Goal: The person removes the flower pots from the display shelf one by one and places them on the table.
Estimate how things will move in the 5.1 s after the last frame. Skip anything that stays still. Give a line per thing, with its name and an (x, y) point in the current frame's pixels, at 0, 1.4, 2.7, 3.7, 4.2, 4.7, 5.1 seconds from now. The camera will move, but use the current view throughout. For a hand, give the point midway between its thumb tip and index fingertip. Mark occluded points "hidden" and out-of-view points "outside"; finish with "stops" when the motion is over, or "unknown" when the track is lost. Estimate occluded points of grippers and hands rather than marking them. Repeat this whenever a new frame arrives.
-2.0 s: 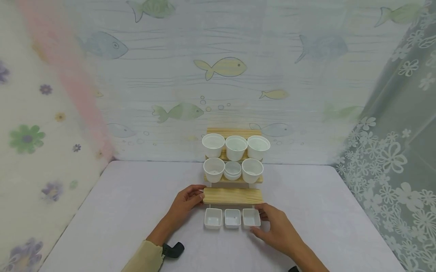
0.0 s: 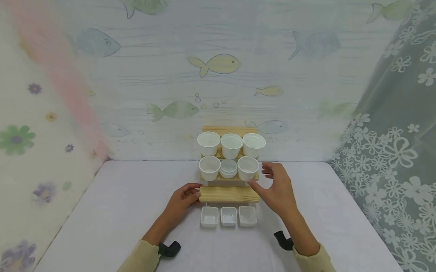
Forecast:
round white flower pot: (248, 168) (248, 167) (252, 171) (250, 170) (252, 177) (255, 181) (259, 186)
left hand: (199, 190) (199, 190) (199, 190) (197, 178) stops
right hand: (253, 173) (245, 167) (249, 172) (247, 171) (250, 176) (252, 181) (256, 186)

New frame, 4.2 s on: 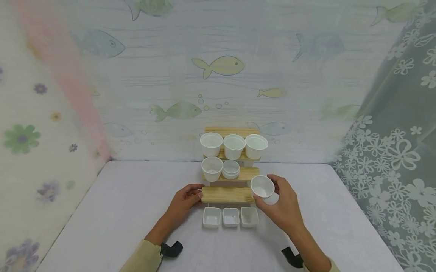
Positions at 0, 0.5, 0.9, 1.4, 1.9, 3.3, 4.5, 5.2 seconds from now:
round white flower pot: (263, 188) (263, 189) (268, 194) (274, 201) (279, 209) (295, 232) (316, 247) (316, 247)
left hand: (202, 190) (201, 188) (201, 188) (201, 189) (202, 191) (205, 201) stops
right hand: (259, 187) (262, 192) (266, 197) (269, 203) (271, 210) (275, 223) (270, 203) (261, 192)

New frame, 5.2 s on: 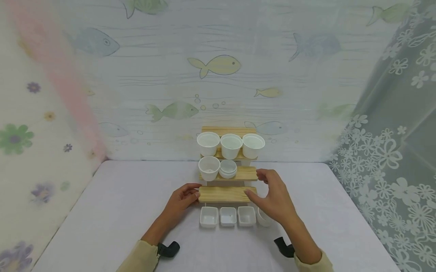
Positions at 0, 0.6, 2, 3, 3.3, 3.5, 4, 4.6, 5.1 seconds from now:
small round white ribbed pot: (228, 168) (228, 168) (228, 171) (228, 169) (229, 169) (230, 170) (233, 172) (237, 173) (239, 172)
right hand: (249, 181) (245, 180) (229, 174) (226, 170) (227, 170) (228, 171) (230, 172) (234, 173) (234, 170)

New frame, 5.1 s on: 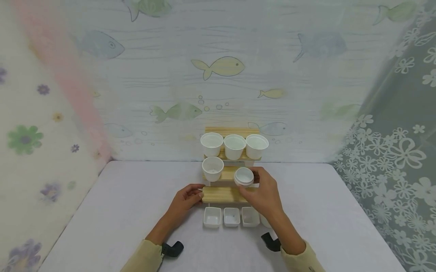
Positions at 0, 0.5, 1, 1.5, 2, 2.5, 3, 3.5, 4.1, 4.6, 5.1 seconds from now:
small round white ribbed pot: (244, 178) (249, 183) (258, 189) (267, 191) (275, 195) (283, 200) (291, 203) (297, 203) (297, 210) (295, 216) (295, 218)
right hand: (241, 179) (250, 186) (267, 198) (275, 197) (281, 201) (298, 212) (307, 214) (307, 213) (306, 220) (304, 226) (302, 229)

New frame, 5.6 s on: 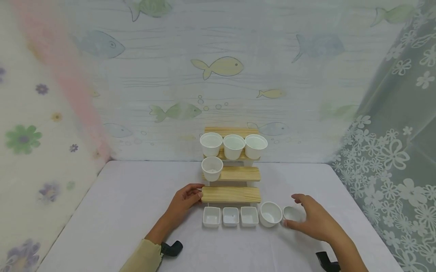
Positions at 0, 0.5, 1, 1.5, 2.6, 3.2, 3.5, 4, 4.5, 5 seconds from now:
round white flower pot: (212, 168) (212, 168) (212, 168) (212, 168) (212, 168) (212, 168) (212, 168) (212, 180) (211, 180) (216, 175)
left hand: (202, 190) (202, 190) (202, 190) (203, 195) (211, 214) (211, 214) (210, 213) (209, 213) (210, 213) (207, 203)
right hand: (285, 210) (274, 191) (260, 185) (254, 184) (244, 195) (231, 191) (226, 191) (220, 189) (221, 188) (221, 180)

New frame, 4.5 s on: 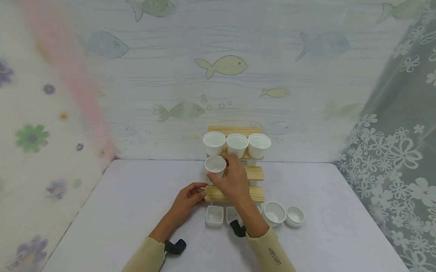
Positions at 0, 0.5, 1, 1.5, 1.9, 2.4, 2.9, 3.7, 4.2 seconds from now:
round white flower pot: (215, 166) (220, 162) (225, 166) (230, 170) (236, 172) (244, 174) (254, 177) (274, 182) (285, 185)
right hand: (214, 165) (214, 159) (219, 162) (225, 167) (232, 169) (239, 171) (248, 173) (270, 178) (281, 182)

